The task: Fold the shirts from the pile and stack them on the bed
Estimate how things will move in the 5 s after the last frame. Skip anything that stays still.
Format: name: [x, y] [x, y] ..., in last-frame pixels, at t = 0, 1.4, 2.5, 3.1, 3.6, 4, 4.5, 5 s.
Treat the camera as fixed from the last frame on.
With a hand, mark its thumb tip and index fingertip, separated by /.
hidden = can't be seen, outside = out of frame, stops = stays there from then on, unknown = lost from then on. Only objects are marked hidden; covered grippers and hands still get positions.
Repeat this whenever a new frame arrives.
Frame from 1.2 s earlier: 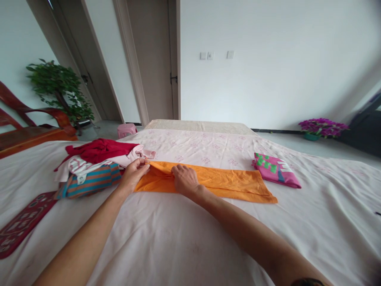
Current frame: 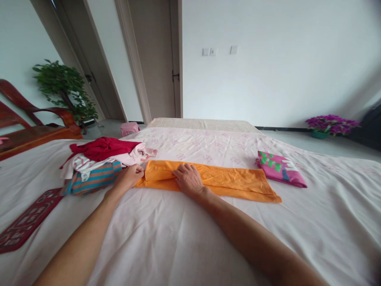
orange shirt: [207, 180] [199, 179] [201, 181] [206, 181] [201, 180] [196, 180] [192, 180] [181, 177]
right hand: [176, 178]/[173, 175] [214, 170]/[214, 160] [275, 193]/[263, 189] [239, 182]/[236, 169] [252, 188]/[249, 175] [264, 188]/[269, 184] [232, 168]/[237, 169] [187, 170]/[189, 169]

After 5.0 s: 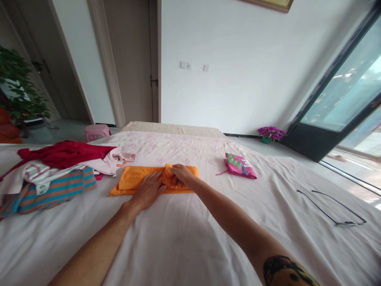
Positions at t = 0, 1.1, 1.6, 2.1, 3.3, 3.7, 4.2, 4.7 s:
orange shirt: [162, 179] [168, 180] [162, 180] [162, 179] [170, 179] stops
left hand: [165, 187]/[166, 178] [170, 181]/[170, 175] [151, 175]/[153, 171] unknown
right hand: [169, 171]/[170, 171] [189, 183]/[184, 176] [176, 183]/[176, 172] stops

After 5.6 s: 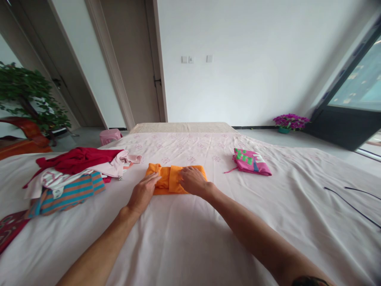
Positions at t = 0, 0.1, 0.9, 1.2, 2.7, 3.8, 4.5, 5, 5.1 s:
orange shirt: [175, 180] [174, 181] [176, 180] [176, 181] [186, 179] [196, 175] [195, 179] [195, 177] [194, 175]
left hand: [153, 183]/[162, 177] [155, 183]/[163, 179] [155, 184]/[164, 183] [156, 186]/[168, 183] [169, 174]/[170, 165] [194, 183]/[201, 176] [188, 178]/[191, 173] [193, 178]/[190, 172] [190, 174]/[187, 166]
right hand: [179, 179]/[179, 177] [174, 170]/[170, 169] [157, 165]/[155, 162] [160, 166]/[159, 162] [180, 162]/[174, 169] [196, 165]/[195, 164] [196, 169]/[193, 161] [201, 173]/[201, 169] [202, 171]/[200, 167]

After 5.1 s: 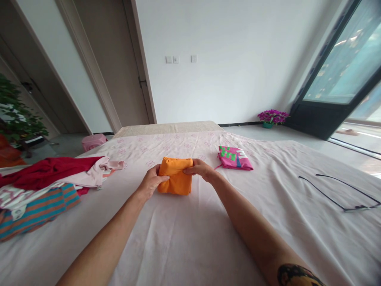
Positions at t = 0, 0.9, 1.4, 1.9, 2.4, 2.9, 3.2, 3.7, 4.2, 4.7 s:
orange shirt: [176, 176] [160, 191] [163, 194] [165, 192] [167, 191] [164, 192] [163, 181] [163, 197] stops
left hand: [171, 176]/[169, 168] [172, 213]/[175, 194] [149, 202]/[158, 197] [159, 186]/[165, 177] [161, 187]/[162, 177] [161, 188]/[163, 181] [152, 185]/[149, 179] [137, 209]/[152, 203] [148, 217]/[153, 211] [155, 208]/[155, 212]
right hand: [184, 171]/[182, 168] [165, 183]/[161, 172] [175, 180]/[174, 172] [157, 208]/[160, 188] [161, 210]/[161, 189] [176, 196]/[177, 188] [180, 183]/[178, 178] [188, 206]/[177, 200] [172, 208]/[168, 204] [175, 196]/[172, 197]

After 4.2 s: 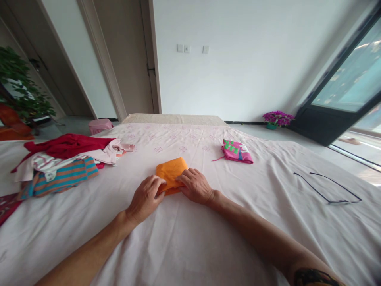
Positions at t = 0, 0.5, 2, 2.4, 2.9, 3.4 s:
orange shirt: [172, 175] [174, 176] [173, 176] [178, 177] [182, 182] [184, 181]
left hand: [160, 190]/[165, 186] [168, 183]/[167, 186] [167, 172]/[166, 166] [161, 180]/[168, 177] [171, 193]/[182, 183] [179, 202]/[184, 190]
right hand: [181, 186]/[177, 182] [186, 175]/[182, 176] [186, 176]/[184, 172] [192, 174]/[190, 172] [200, 189]/[190, 180] [202, 198]/[194, 185]

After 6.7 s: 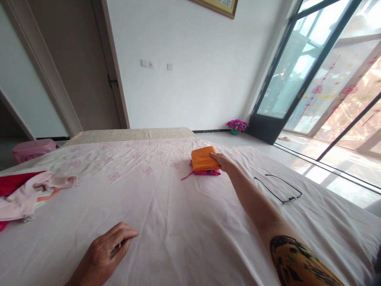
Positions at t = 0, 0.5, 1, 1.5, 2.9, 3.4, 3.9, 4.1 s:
right hand: [210, 154]/[209, 156] [212, 152]/[214, 152] [199, 160]/[198, 156] [211, 171]/[206, 164] [221, 162]/[215, 154] [206, 168]/[204, 161] [222, 171]/[211, 167] [220, 171]/[211, 167]

